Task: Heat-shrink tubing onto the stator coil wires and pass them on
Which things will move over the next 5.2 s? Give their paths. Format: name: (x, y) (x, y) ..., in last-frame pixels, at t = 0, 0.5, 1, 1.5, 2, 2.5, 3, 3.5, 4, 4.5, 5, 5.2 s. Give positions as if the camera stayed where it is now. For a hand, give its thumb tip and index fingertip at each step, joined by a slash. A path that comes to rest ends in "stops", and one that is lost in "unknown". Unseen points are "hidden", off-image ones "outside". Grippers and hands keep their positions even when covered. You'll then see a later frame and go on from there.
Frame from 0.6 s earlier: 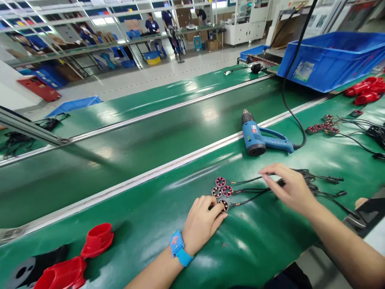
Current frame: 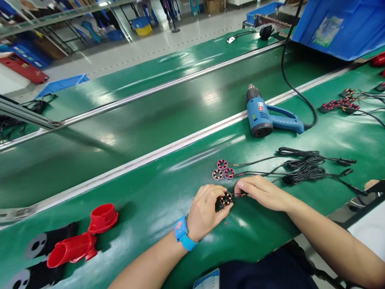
copper stator coil with black cable: (226, 199) (231, 212) stops
copper stator coil with black cable: (218, 174) (218, 174) (217, 173) (220, 186) (221, 188) (225, 194) (223, 196) stops
pink stator coil with black cable: (229, 173) (229, 173) (229, 173) (229, 173) (229, 173) (229, 173) (232, 179) (228, 179) (231, 179) (230, 184) stops
left hand: (231, 202)/(226, 197) (243, 221)/(232, 199) (220, 185)/(220, 176) (225, 188)/(218, 184) (224, 188)/(219, 183) (232, 198)/(227, 189) (225, 184)/(229, 177) (228, 185)/(224, 182) (230, 185)/(228, 184) (232, 188)/(228, 187) (226, 171)/(221, 157) (225, 170)/(221, 159)
right hand: (237, 184)/(239, 198) (241, 195)/(235, 194) (259, 168)/(253, 170) (238, 185)/(233, 179) (238, 191)/(232, 181) (242, 198)/(241, 199) (247, 182)/(240, 172) (237, 185)/(236, 180) (238, 176)/(236, 179) (241, 185)/(230, 165) (239, 170)/(231, 156) (229, 172)/(224, 161)

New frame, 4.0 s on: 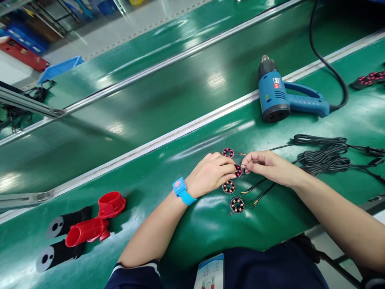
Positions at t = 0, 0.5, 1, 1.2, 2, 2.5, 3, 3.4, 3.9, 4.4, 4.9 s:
pink stator coil with black cable: (238, 170) (237, 175) (234, 175) (234, 175) (234, 175) (234, 175) (234, 176) (234, 176) (235, 174) (231, 174) (230, 174)
left hand: (237, 176)/(234, 175) (239, 179)/(234, 178) (232, 161)/(226, 146) (231, 160)/(227, 148) (230, 167)/(223, 146) (224, 162)/(221, 151) (227, 183)/(218, 187) (225, 184)/(221, 192) (234, 179)/(235, 176) (233, 179)/(228, 177) (232, 184)/(229, 175)
right hand: (246, 167)/(243, 170) (249, 177)/(237, 154) (247, 160)/(239, 144) (236, 162)/(230, 150) (235, 161)/(230, 151) (233, 163)/(229, 150) (237, 188)/(230, 180) (239, 183)/(233, 175) (254, 174)/(250, 170) (252, 170)/(253, 171) (252, 182)/(250, 176)

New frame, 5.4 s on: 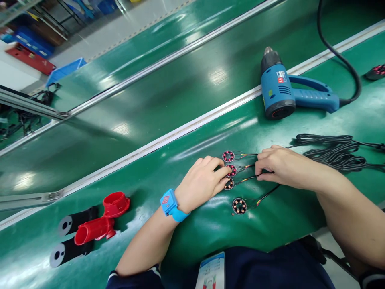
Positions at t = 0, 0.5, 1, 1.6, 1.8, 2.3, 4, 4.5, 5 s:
copper stator coil with black cable: (239, 206) (239, 206) (239, 206) (242, 207) (243, 208) (244, 208) (239, 206) (229, 202) (228, 198)
left hand: (228, 179)/(231, 171) (239, 184)/(234, 183) (240, 186)/(235, 183) (253, 207)/(242, 201) (256, 208)/(246, 206) (252, 205)/(242, 208) (229, 186)/(223, 185) (229, 209)/(227, 207) (228, 204)/(227, 203)
right hand: (259, 176)/(260, 178) (259, 176)/(261, 177) (259, 176)/(260, 177) (260, 179)/(258, 175) (266, 193)/(262, 185) (266, 194)/(263, 193) (361, 185)/(352, 170) (367, 186)/(354, 173) (349, 189)/(338, 181)

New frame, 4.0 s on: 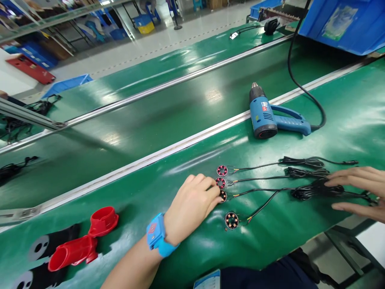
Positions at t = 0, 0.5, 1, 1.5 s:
copper stator coil with black cable: (232, 220) (223, 216) (222, 212) (224, 211)
left hand: (223, 200)/(217, 199) (222, 224)/(221, 221) (221, 219)/(220, 217) (220, 216)/(217, 208)
right hand: (334, 198)/(325, 184) (338, 198)/(328, 187) (325, 201)/(317, 195) (317, 199)/(310, 158)

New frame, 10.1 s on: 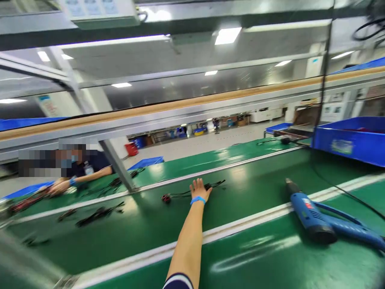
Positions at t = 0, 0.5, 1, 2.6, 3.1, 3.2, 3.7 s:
pair of stator coils with black cables: (191, 193) (196, 194) (219, 202) outside outside outside outside
left hand: (211, 188)/(204, 180) (213, 197)/(211, 192) (227, 210)/(233, 201) outside/(258, 287) outside outside outside

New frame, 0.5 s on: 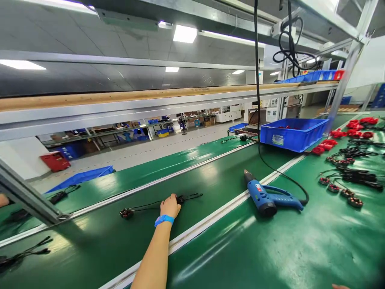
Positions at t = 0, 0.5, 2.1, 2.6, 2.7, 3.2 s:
pair of stator coils with black cables: (159, 204) (185, 206) (275, 269) (272, 270) (270, 271) (264, 276)
left hand: (180, 203)/(178, 198) (194, 213)/(200, 201) outside/(225, 278) outside outside outside

